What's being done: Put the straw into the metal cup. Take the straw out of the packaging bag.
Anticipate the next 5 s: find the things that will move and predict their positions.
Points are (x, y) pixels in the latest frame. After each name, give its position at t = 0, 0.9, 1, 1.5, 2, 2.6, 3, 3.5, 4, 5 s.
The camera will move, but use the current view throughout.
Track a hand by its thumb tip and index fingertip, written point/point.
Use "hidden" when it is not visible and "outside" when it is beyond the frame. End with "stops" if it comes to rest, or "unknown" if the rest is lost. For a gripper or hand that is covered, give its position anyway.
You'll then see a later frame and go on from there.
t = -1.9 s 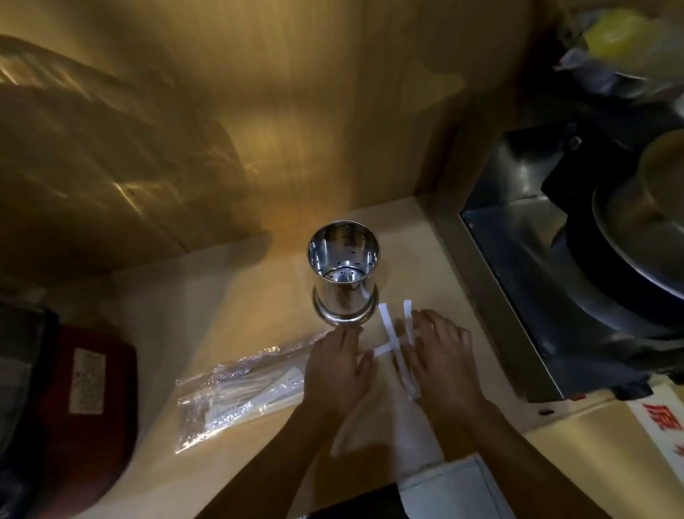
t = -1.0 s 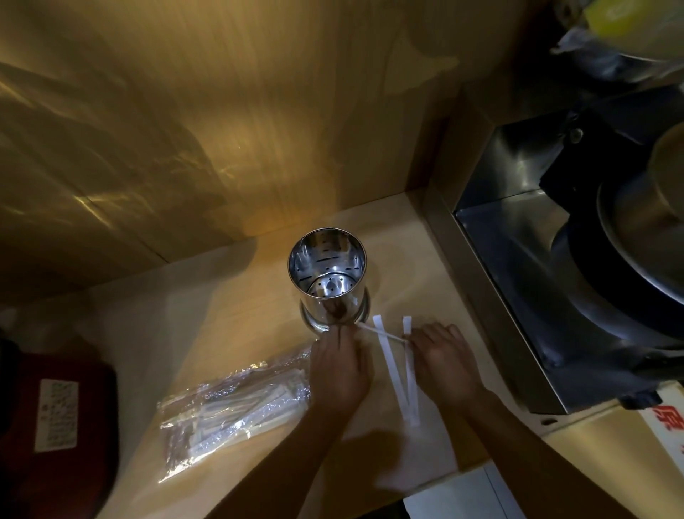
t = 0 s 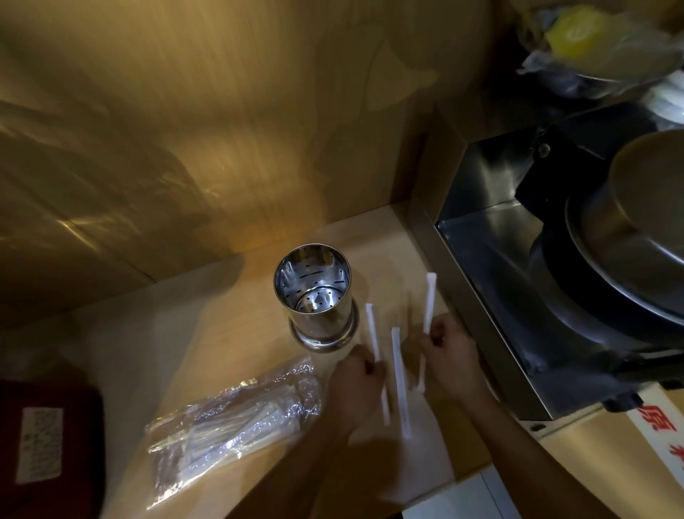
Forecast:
white paper-wrapped straw: (426, 330) (320, 278) (314, 276) stops
white paper-wrapped straw: (377, 362) (328, 321) (322, 317) (295, 294) (295, 294) (295, 294) (295, 294) hidden hidden hidden
white paper-wrapped straw: (401, 382) (401, 382) (401, 382) (402, 393) (401, 390) (387, 273) (316, 299) hidden hidden hidden
clear plastic packaging bag: (235, 427) (235, 427) (235, 427) (235, 427) (235, 427) (235, 427) (235, 427) (235, 427) (228, 425) (231, 397)
bundle of white wrapped straws: (240, 430) (240, 430) (240, 430) (240, 430) (240, 430) (240, 430) (240, 430) (240, 430) (240, 430) (227, 438)
left hand: (379, 361)/(381, 367) (301, 274)/(297, 276) (300, 272)/(296, 278) (377, 392)/(366, 355) (377, 445)/(365, 411) (378, 442)/(367, 406) (379, 443)/(368, 406) (365, 437)/(368, 413) (226, 410)/(221, 386) (220, 458)/(230, 432)
right hand: (415, 334)/(421, 334) (333, 276)/(330, 273) (338, 275)/(334, 270) (395, 332)/(400, 334) (396, 388)/(408, 384) (372, 282)/(370, 284) (329, 283)/(321, 285) (307, 278)/(301, 276) (239, 397)/(236, 378) (262, 416)/(250, 408)

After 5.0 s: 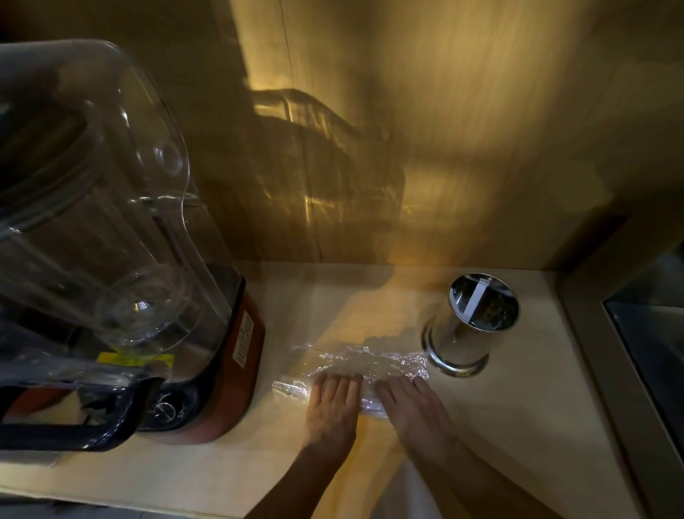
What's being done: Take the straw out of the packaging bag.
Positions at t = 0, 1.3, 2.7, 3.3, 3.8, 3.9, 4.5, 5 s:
clear plastic packaging bag: (353, 375) (352, 405) (351, 342) (347, 346) (346, 356) (343, 356) (343, 361) (333, 355)
bundle of white wrapped straws: (366, 400) (368, 439) (345, 419) (342, 426) (335, 432) stops
left hand: (347, 416)/(356, 400) (355, 489)/(362, 447) (336, 458)/(343, 423) (350, 452)/(357, 417) (376, 258)/(373, 230) (391, 248)/(384, 207) (355, 260)/(355, 262) (400, 272)/(406, 267)
right hand: (391, 399)/(379, 388) (400, 399)/(393, 395) (394, 302)/(395, 305) (398, 295)/(397, 298) (393, 304)/(394, 307) (393, 305)/(394, 311) (400, 318)/(410, 288) (383, 308)/(382, 311)

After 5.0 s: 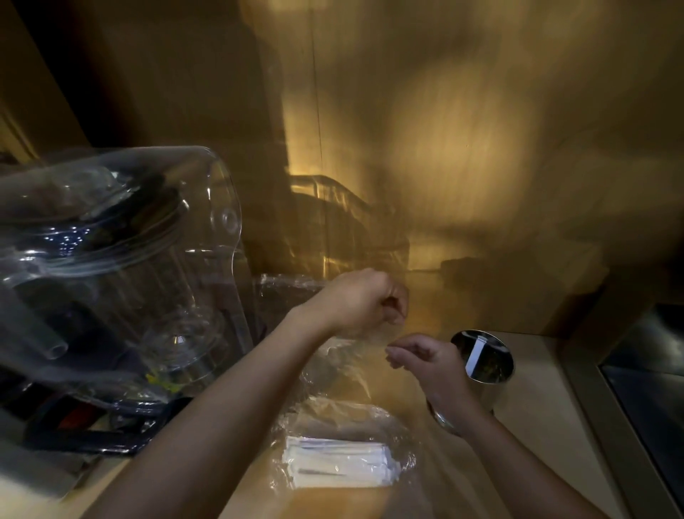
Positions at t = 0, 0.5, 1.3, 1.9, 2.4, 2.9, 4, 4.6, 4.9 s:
clear plastic packaging bag: (342, 391) (343, 325) (360, 328) (360, 328) (358, 367) (369, 388) (377, 374) (374, 368) (382, 377)
bundle of white wrapped straws: (339, 462) (395, 394) (413, 392) (411, 383) (431, 412) (457, 431) (411, 408) (385, 406) (400, 420)
left hand: (401, 317)/(406, 313) (353, 225)/(355, 226) (395, 293)/(390, 289) (373, 286)/(373, 281) (351, 328)/(351, 327) (351, 342)/(349, 342) (354, 333)/(354, 333) (362, 330)/(359, 332) (394, 355)/(395, 341)
right hand: (387, 351)/(386, 353) (415, 381)/(414, 380) (445, 363)/(444, 360) (474, 351)/(465, 346) (477, 375)/(470, 383) (495, 380)/(485, 382) (476, 363)/(470, 368) (484, 357)/(478, 358) (484, 370)/(480, 369)

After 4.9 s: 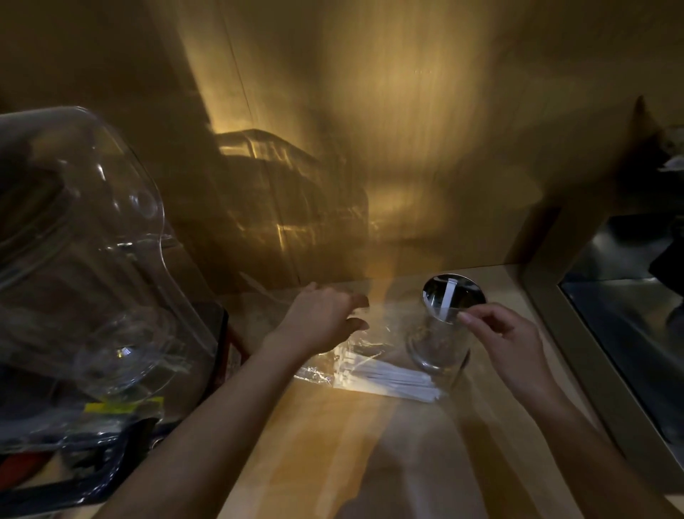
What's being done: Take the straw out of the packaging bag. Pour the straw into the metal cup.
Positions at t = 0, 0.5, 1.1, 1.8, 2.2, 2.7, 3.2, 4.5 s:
clear plastic packaging bag: (361, 342) (363, 325) (422, 262) (620, 241) (650, 240) (577, 214) (545, 219) (517, 228)
bundle of white wrapped straws: (385, 378) (386, 360) (440, 322) (622, 335) (663, 344) (634, 311) (555, 304) (499, 298)
left hand: (370, 318)/(368, 302) (389, 271)/(393, 277) (461, 204)/(455, 208) (639, 144)/(627, 152) (641, 149)/(625, 156) (527, 148)/(520, 155) (481, 160)/(478, 168) (438, 175)/(437, 179)
right hand: (461, 314)/(458, 315) (474, 331)/(471, 328) (506, 335)/(508, 326) outside outside outside outside (595, 296)/(594, 288)

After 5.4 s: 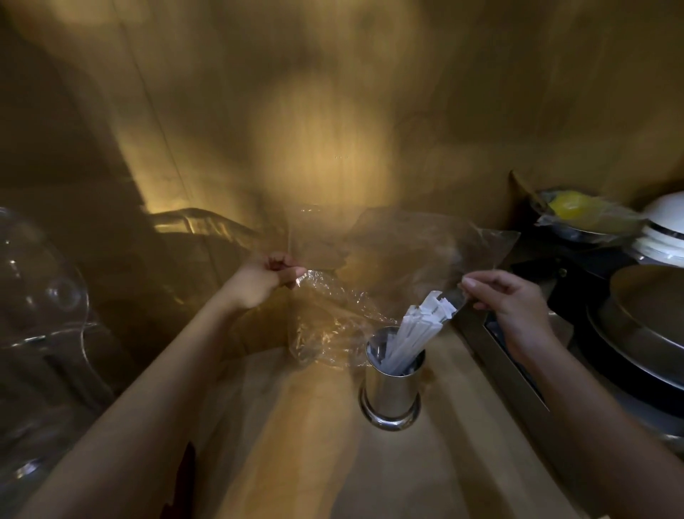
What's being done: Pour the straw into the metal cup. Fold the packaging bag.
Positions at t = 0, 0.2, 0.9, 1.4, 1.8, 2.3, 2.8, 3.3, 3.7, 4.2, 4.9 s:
clear plastic packaging bag: (385, 280) (381, 283) (364, 271) (358, 269) (365, 255) (386, 248) (406, 272) (406, 259) (414, 220) (387, 253) (352, 265)
bundle of white wrapped straws: (415, 333) (413, 335) (399, 337) (391, 351) stops
left hand: (301, 272)/(301, 273) (300, 276)/(301, 278) (282, 291)/(284, 291) (274, 279)/(274, 280) (289, 275)/(288, 275) (302, 272)/(301, 276) (323, 276)/(321, 278) (322, 264)/(321, 268) (319, 221)/(313, 223) (294, 232)/(292, 242) (275, 282)/(266, 277)
right hand: (463, 280)/(463, 278) (452, 299)/(451, 293) (434, 267)/(434, 265) (434, 279)/(432, 273) (448, 259)/(444, 255) (471, 241)/(466, 240) (492, 241)/(495, 244) (495, 234)/(499, 239) (506, 190)/(514, 195) (465, 221)/(470, 226) (422, 283)/(418, 278)

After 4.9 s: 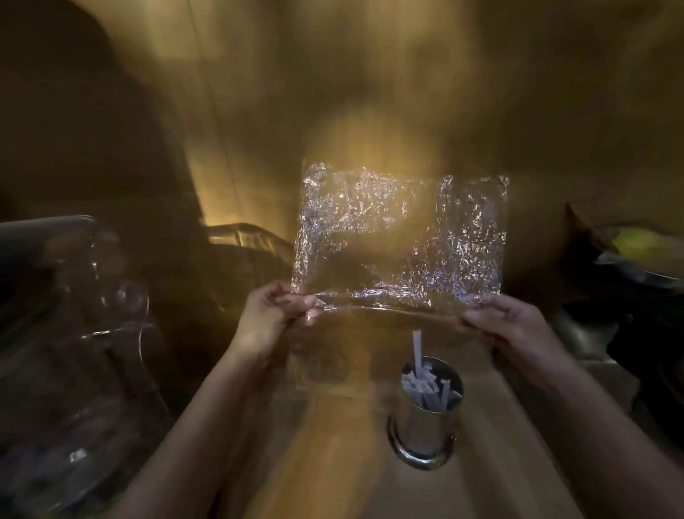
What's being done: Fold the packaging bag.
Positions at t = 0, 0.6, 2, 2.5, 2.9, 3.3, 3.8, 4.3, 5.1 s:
clear plastic packaging bag: (393, 291) (392, 302) (308, 371) (328, 342) (342, 335) (352, 335) (357, 358) (367, 409) (342, 426)
left hand: (315, 300)/(307, 295) (303, 312)/(301, 305) (299, 314)/(301, 316) (287, 270)/(281, 256) (298, 316)/(309, 308) (311, 340)/(315, 343) (316, 353)/(315, 349) (296, 378)/(309, 384) (352, 396)/(351, 386)
right hand: (466, 316)/(462, 310) (466, 324)/(458, 315) (428, 336)/(420, 318) (384, 343)/(387, 336) (396, 333)/(393, 322) (403, 337)/(402, 329) (407, 354)/(405, 352) (424, 366)/(422, 371) (370, 364)/(363, 302)

